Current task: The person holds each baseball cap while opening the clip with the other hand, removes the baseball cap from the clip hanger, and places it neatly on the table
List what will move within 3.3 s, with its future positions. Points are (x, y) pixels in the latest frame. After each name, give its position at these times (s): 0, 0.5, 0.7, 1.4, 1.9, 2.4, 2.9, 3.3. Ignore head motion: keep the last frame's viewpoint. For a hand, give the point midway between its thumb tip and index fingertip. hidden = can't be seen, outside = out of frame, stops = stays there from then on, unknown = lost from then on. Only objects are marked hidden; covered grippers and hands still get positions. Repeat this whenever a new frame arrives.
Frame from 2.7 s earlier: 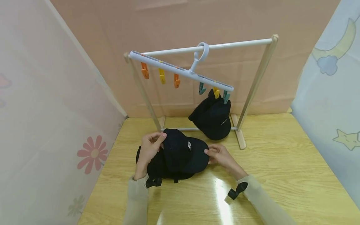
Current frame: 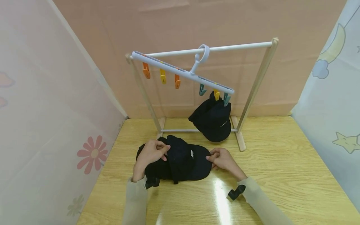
left hand: (172, 150) (172, 150) (171, 149) (174, 139) (184, 128) (192, 118) (201, 108) (209, 102)
right hand: (211, 158) (211, 158) (212, 158) (214, 148) (219, 133) (222, 116) (222, 105) (221, 101)

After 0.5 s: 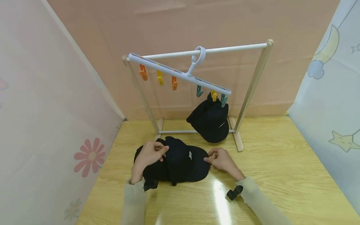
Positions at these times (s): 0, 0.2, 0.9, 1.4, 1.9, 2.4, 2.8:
left hand: (170, 151) (169, 150) (172, 140) (182, 130) (189, 119) (199, 109) (207, 103)
right hand: (209, 159) (210, 159) (212, 149) (216, 133) (219, 117) (219, 106) (218, 102)

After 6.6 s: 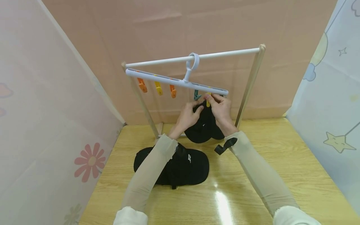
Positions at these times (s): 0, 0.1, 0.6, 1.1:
left hand: (207, 104) (207, 104) (206, 105) (201, 107)

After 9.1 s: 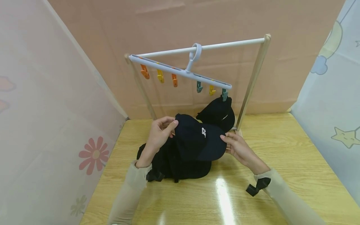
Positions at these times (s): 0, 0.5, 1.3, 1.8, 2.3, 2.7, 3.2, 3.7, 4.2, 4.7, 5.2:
black baseball cap with white logo: (198, 138) (199, 140) (201, 145) (201, 148) (201, 150) (201, 152) (202, 153) (203, 154) stops
left hand: (180, 122) (181, 125) (184, 131) (184, 135) (184, 138) (184, 140) (185, 143) (186, 144) (188, 144) (188, 145) (188, 148)
right hand: (225, 139) (226, 140) (228, 145) (226, 147) (226, 150) (225, 152) (225, 152) (225, 154) (225, 157) (225, 158) (227, 159)

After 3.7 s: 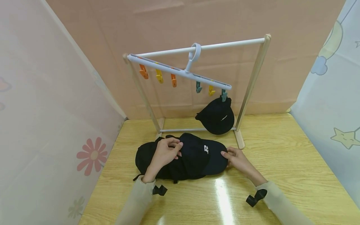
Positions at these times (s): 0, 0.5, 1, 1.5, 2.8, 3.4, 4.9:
left hand: (185, 145) (187, 144) (187, 146) (188, 148) (188, 145) (191, 138) (198, 120)
right hand: (225, 154) (224, 157) (225, 158) (226, 159) (229, 150) (231, 142) (234, 103)

